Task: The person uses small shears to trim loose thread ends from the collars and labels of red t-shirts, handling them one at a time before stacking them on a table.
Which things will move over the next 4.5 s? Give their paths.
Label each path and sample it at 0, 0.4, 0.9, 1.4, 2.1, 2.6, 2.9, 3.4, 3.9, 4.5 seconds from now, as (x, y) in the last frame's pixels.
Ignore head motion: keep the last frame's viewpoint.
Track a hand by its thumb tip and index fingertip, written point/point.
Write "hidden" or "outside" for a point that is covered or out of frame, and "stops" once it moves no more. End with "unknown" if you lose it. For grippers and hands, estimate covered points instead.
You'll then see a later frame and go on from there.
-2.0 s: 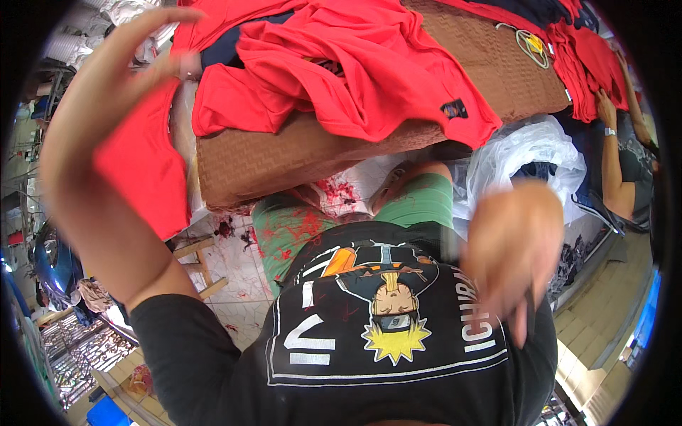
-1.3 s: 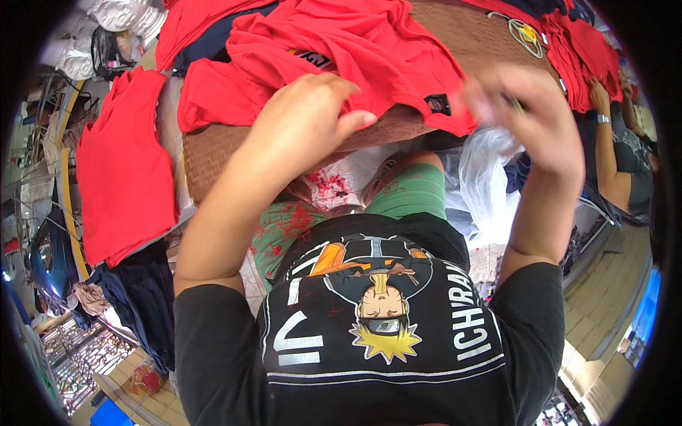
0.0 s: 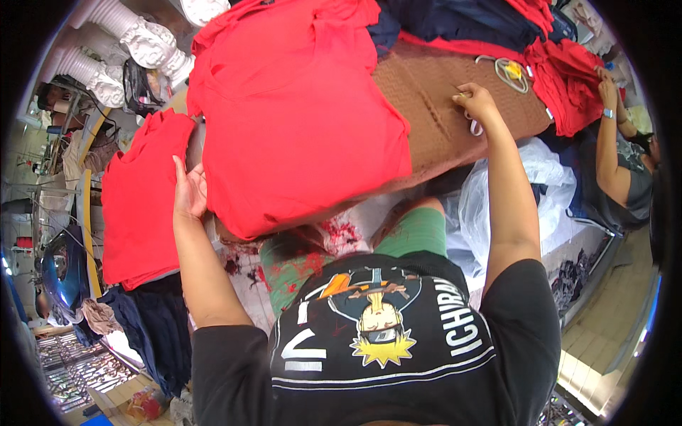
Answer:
red t-shirt: (298, 133) (296, 139) (292, 136) (321, 151) (297, 147) (295, 158) (298, 144) (255, 65) (292, 53) (320, 134)
small yellow-green thread shears: (466, 98) (470, 95) (483, 109) stops
left hand: (178, 154)/(214, 151) (206, 195)/(214, 193) (181, 181)/(189, 180) (310, 135)/(301, 120) (301, 179)/(305, 174) (203, 245)/(203, 252) (207, 209)/(209, 210) (68, 77)/(86, 61) (92, 27)/(103, 21) (235, 200)/(233, 203)
right hand: (454, 94)/(459, 86) (461, 94)/(467, 86) (412, 98)/(404, 98) (413, 112)/(409, 106) (395, 135)/(392, 128) (417, 121)/(421, 117) (412, 146)/(423, 147) outside unknown

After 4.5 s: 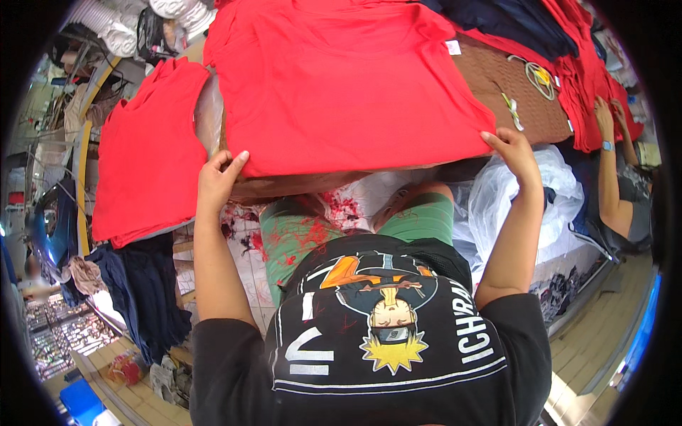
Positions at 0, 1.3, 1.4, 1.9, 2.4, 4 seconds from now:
red t-shirt: (346, 96) (346, 110) (351, 107) (354, 108) (349, 112) (342, 106)
small yellow-green thread shears: (509, 104) (509, 104) (510, 102) (505, 100) (512, 79) (411, 112)
left hand: (243, 154)/(239, 158) (243, 182)/(228, 186) (252, 119)/(239, 121) (329, 41)/(328, 34) (338, 37)/(333, 29) (382, 121)/(381, 115)
right hand: (482, 134)/(488, 144) (488, 137)/(495, 143) (510, 104)/(515, 104) (510, 104)/(513, 103) (512, 83)/(509, 78) (391, 119)/(394, 114)

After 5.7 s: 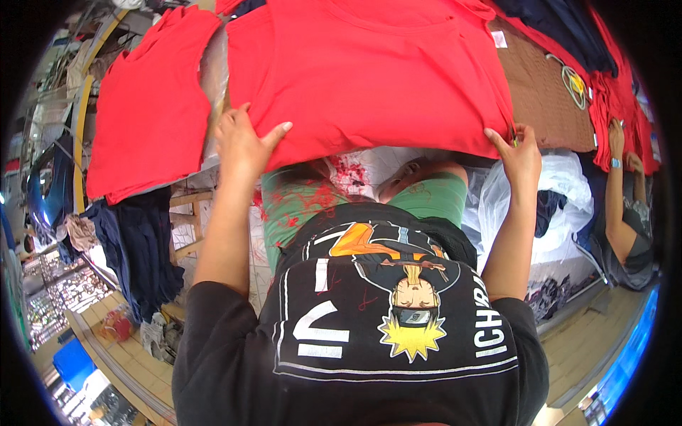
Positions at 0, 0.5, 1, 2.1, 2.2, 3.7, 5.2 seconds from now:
red t-shirt: (368, 80) (378, 69) (114, 98) (184, 91) stops
red t-shirt: outside outside outside outside hidden hidden (390, 80)
small yellow-green thread shears: (515, 138) (430, 87) (206, 45) (427, 60) (448, 52) hidden (489, 109)
left hand: (286, 125)/(242, 104) (197, 44)/(192, 34) unknown
right hand: (490, 130)/(514, 130) (601, 96)/(585, 74) (128, 12)/outside (416, 69)/(415, 62) (431, 53)/(428, 49) unknown

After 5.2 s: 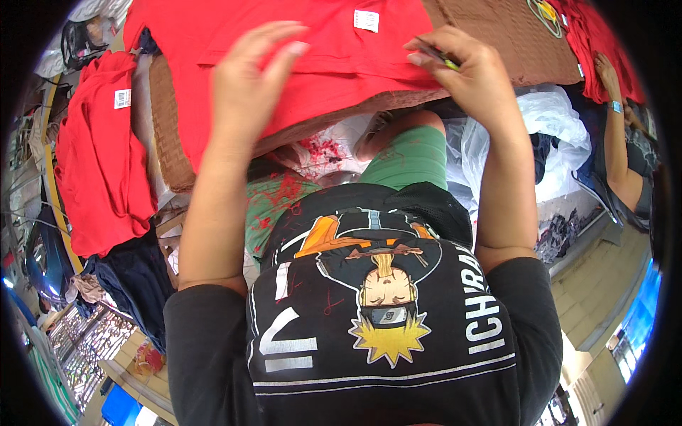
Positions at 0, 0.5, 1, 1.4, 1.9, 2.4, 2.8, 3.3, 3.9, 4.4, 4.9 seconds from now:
red t-shirt: (304, 59) (276, 55) (277, 57) (277, 57) (277, 57) (263, 60) (265, 58) (263, 58) (261, 51) (269, 54) (273, 58)
small yellow-green thread shears: (438, 55) (428, 86) (432, 73) (406, 67) (432, 59) (381, 64) (381, 64) (376, 69) (402, 58) (387, 63) (390, 66)
left hand: (293, 47)/(293, 27) (363, 76)/(366, 71) (378, 88)/(375, 58) (348, 85)/(347, 82) (342, 70)/(343, 56) (349, 66)/(343, 60) (362, 77)/(353, 63) (348, 57)/(344, 58) (353, 76)/(347, 70) (375, 79)/(369, 67) (366, 59)/(359, 55)
right hand: (418, 63)/(417, 46) (418, 89)/(419, 72) (415, 77)/(419, 55) (406, 73)/(402, 67) (420, 58)/(413, 54) (382, 73)/(380, 69) (383, 73)/(379, 71) (378, 77)/(384, 75) (404, 68)/(403, 71) (389, 72)/(386, 76) (393, 75)/(397, 86)

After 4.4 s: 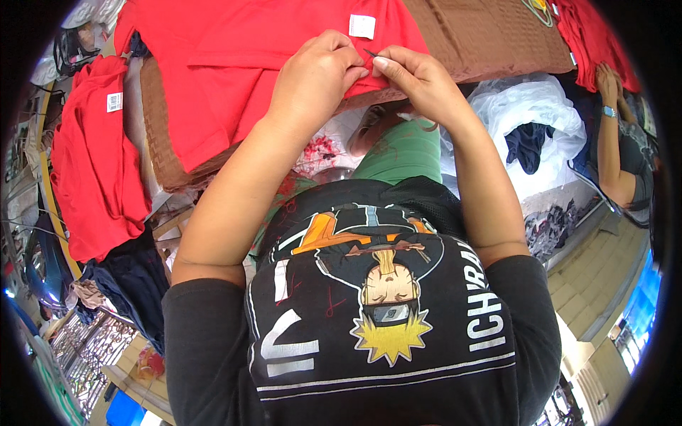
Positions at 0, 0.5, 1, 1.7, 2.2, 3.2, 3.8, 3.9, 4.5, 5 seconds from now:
red t-shirt: (256, 51) (260, 55) (258, 57) (251, 58) (254, 41) (258, 58) (250, 44) (255, 56) (260, 59) (301, 59)
small yellow-green thread shears: (374, 55) (378, 58) (372, 59) (368, 60) (395, 52) (383, 63) (418, 55) (412, 56) (367, 74) (449, 20)
left hand: (362, 72)/(356, 60) (353, 52)/(346, 49) (361, 49)/(352, 49) (357, 45)/(351, 51) (336, 102)/(325, 110) (349, 52)/(344, 47) (328, 67)/(321, 67) (338, 78)/(334, 66) (339, 78)/(335, 68) (287, 68)/(286, 91)
right hand: (376, 64)/(374, 69) (381, 67)/(385, 78) (379, 66)/(384, 72) (374, 65)/(380, 62) (396, 63)/(401, 62) (379, 72)/(384, 71) (408, 65)/(415, 52) (402, 66)/(407, 51) (369, 84)/(375, 71) (452, 36)/(449, 18)

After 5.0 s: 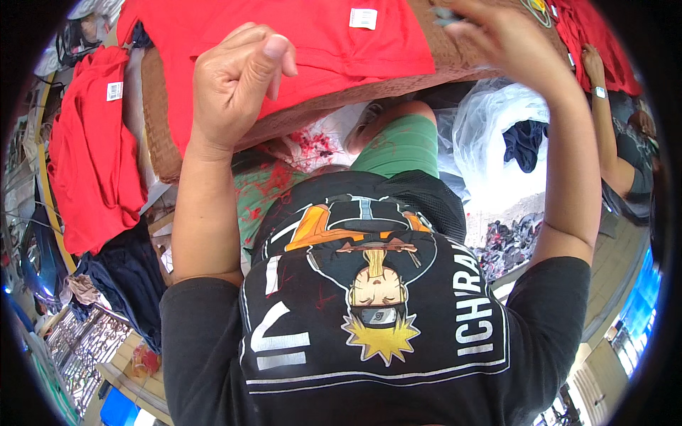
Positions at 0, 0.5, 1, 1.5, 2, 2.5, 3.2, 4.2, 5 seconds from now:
red t-shirt: (304, 48) (261, 26) (283, 35) (264, 40) (262, 44) (262, 45) (262, 44) (260, 45) (258, 39)
small yellow-green thread shears: (448, 16) (425, 62) (458, 43) (391, 38) (386, 39) (391, 51) (385, 54) (377, 54) (394, 33)
left hand: (290, 55)/(288, 79) (311, 70)/(331, 43) (267, 30)/(277, 11) (364, 48)/(356, 35) (349, 33)/(345, 30) (349, 33)/(346, 30) (351, 36)/(343, 34) (341, 26)/(342, 28) (355, 36)/(353, 32)
right hand: (450, 32)/(448, 15) (419, 64)/(419, 50) (438, 41)/(440, 30) (383, 40)/(382, 27) (384, 47)/(380, 36) (385, 57)/(383, 41) (381, 59)/(378, 45) (378, 59)/(376, 46) (386, 36)/(387, 21)

